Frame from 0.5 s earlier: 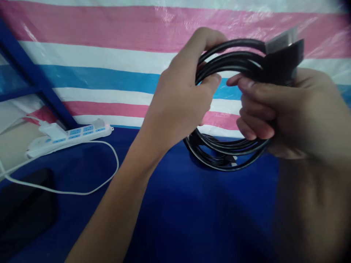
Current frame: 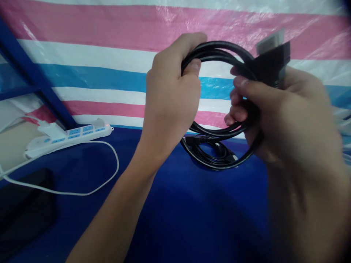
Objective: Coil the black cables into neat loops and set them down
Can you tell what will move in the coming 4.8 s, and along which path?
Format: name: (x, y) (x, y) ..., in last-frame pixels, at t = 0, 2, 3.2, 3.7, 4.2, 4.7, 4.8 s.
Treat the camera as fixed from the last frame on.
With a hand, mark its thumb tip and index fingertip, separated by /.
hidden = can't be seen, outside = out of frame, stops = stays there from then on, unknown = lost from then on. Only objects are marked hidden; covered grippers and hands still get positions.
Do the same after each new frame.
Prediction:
black HDMI cable: (219, 101) (293, 43) (273, 54) (231, 76) (159, 134) (159, 138) (157, 138)
left hand: (200, 61)/(207, 48) (204, 58)/(231, 77) (257, 29)/(226, 91) (232, 50)/(202, 77) (156, 132)/(151, 133) unknown

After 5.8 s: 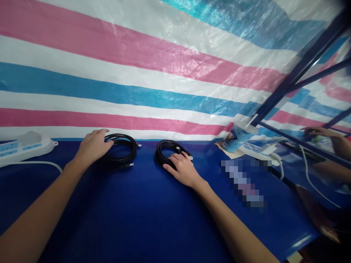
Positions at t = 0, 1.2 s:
black HDMI cable: (171, 154) (233, 136)
left hand: (113, 139)/(109, 131) (120, 174)/(124, 170)
right hand: (166, 163)/(169, 160) (250, 139)/(243, 141)

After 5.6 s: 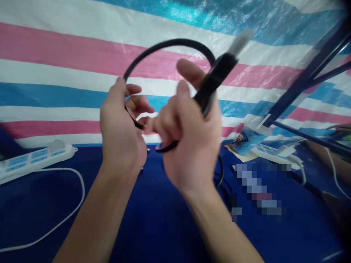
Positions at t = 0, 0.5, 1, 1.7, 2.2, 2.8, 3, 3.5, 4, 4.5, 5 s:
black HDMI cable: (170, 91) (174, 142) (172, 117) (176, 107) (166, 100) (168, 96) (167, 140) (168, 144) (166, 110) (178, 151) (166, 151)
left hand: (115, 75)/(134, 89) (193, 103)/(186, 117) unknown
right hand: (171, 88)/(175, 65) (172, 125)/(173, 125) (189, 98)/(179, 92) (202, 94)/(184, 98) (197, 90)/(185, 90) (184, 97)/(183, 91) (184, 114)/(183, 102) (175, 123)/(178, 132) (184, 96)/(177, 90) (183, 127)/(169, 127) (183, 116)/(172, 124)

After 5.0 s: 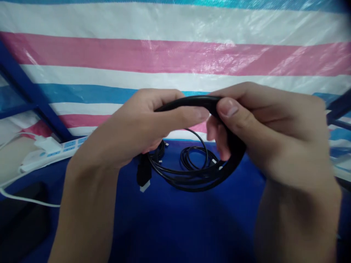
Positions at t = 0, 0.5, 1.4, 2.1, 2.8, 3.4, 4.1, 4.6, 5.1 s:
black HDMI cable: (195, 142) (186, 131) (190, 95) (176, 81) (213, 126) (198, 146) (223, 86) (217, 91) (251, 82)
left hand: (202, 111)/(188, 126) (184, 62)/(166, 110) (182, 27)/(140, 94) (118, 64)/(129, 104) (214, 103)/(186, 125) (227, 131)/(206, 144) (211, 81)/(212, 105) (208, 84)/(212, 114) (226, 114)/(246, 115)
right hand: (218, 107)/(203, 116) (220, 91)/(204, 124) (253, 66)/(212, 75) (266, 60)/(217, 76) (220, 113)/(216, 113) (212, 132)/(214, 142) (230, 85)/(251, 102) (240, 77)/(234, 81) (292, 67)/(267, 78)

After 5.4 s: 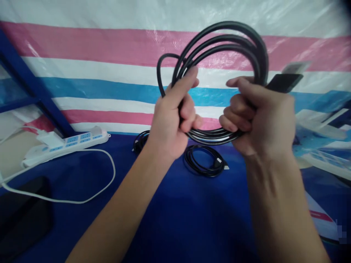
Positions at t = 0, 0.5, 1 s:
black HDMI cable: (219, 82) (193, 150) (212, 110)
left hand: (194, 69)/(198, 85) (225, 136)/(205, 139) (195, 69)/(197, 84)
right hand: (239, 80)/(235, 83) (197, 136)/(198, 144) (228, 90)/(224, 92)

